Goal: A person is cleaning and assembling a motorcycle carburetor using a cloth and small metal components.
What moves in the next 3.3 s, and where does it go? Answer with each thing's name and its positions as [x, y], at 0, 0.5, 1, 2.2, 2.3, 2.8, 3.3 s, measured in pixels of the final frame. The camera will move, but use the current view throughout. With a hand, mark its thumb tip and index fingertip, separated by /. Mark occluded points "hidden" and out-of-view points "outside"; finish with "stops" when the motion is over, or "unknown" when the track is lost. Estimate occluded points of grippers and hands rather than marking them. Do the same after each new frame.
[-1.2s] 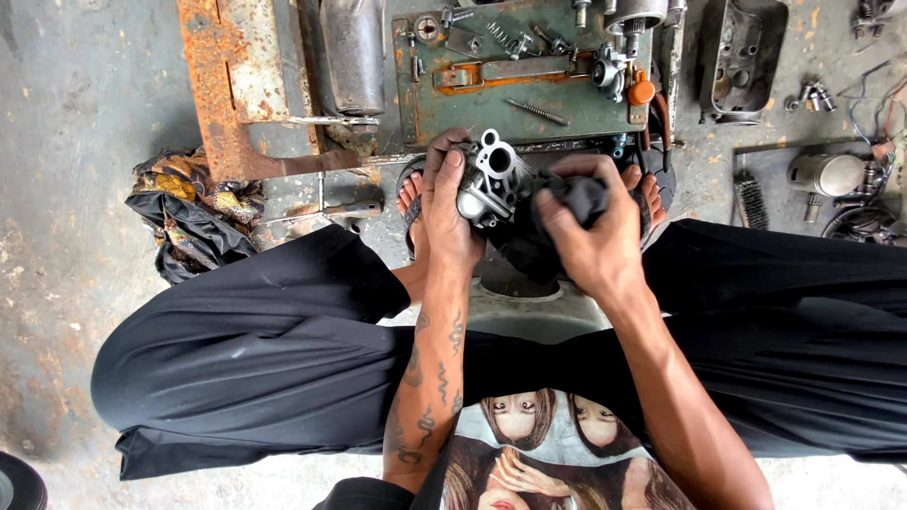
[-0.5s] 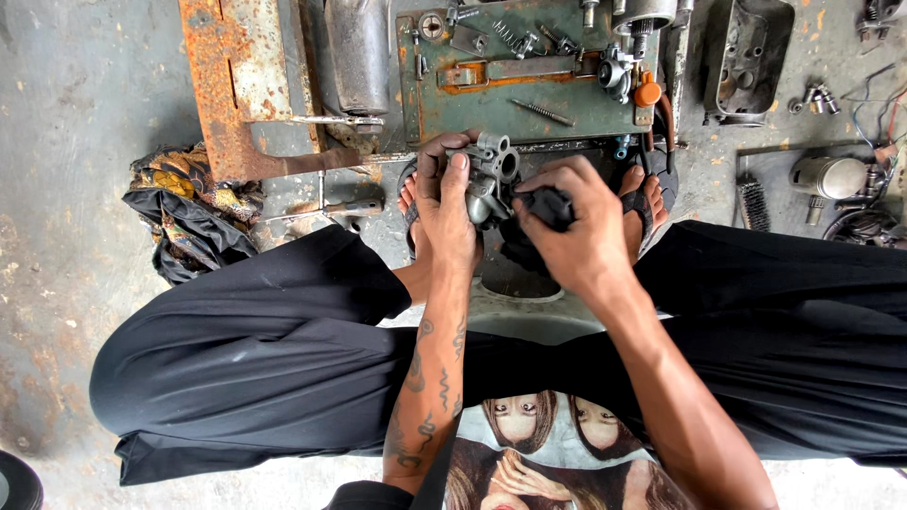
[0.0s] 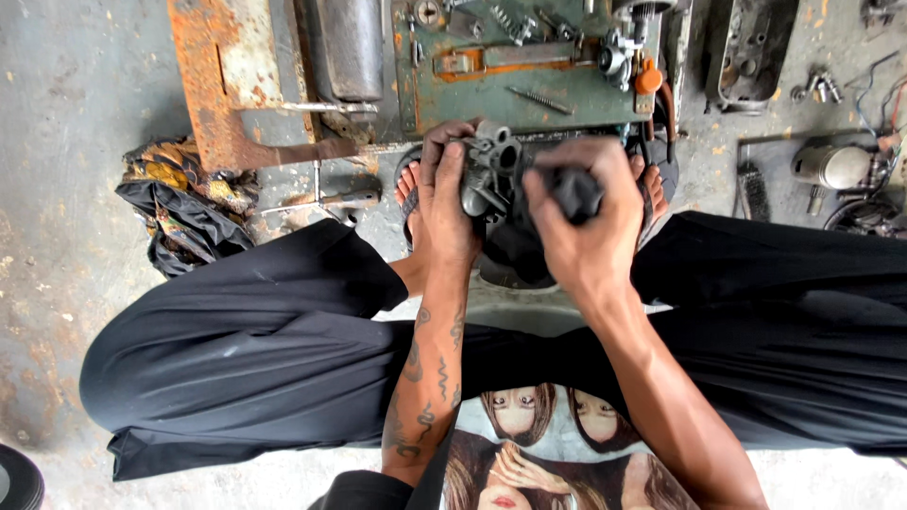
gray metal carburetor body: [489, 173] [488, 180] [492, 194] [516, 171] [526, 167] [476, 173] [535, 210]
black cleaning cloth: [546, 215] [542, 208] [558, 214] [557, 216] [552, 199] [510, 217] [478, 181]
left hand: [457, 145]/[471, 131] [468, 162]/[480, 145] [450, 167]/[491, 152] [486, 163]/[506, 146] [490, 169]/[507, 154] [438, 150]/[458, 145] [525, 160]/[531, 147]
right hand: [531, 173]/[541, 158] [523, 176]/[552, 142] [581, 172]/[574, 173] [596, 179]/[607, 181] [589, 168]/[581, 165] [547, 172]/[549, 173] [541, 166]/[543, 180]

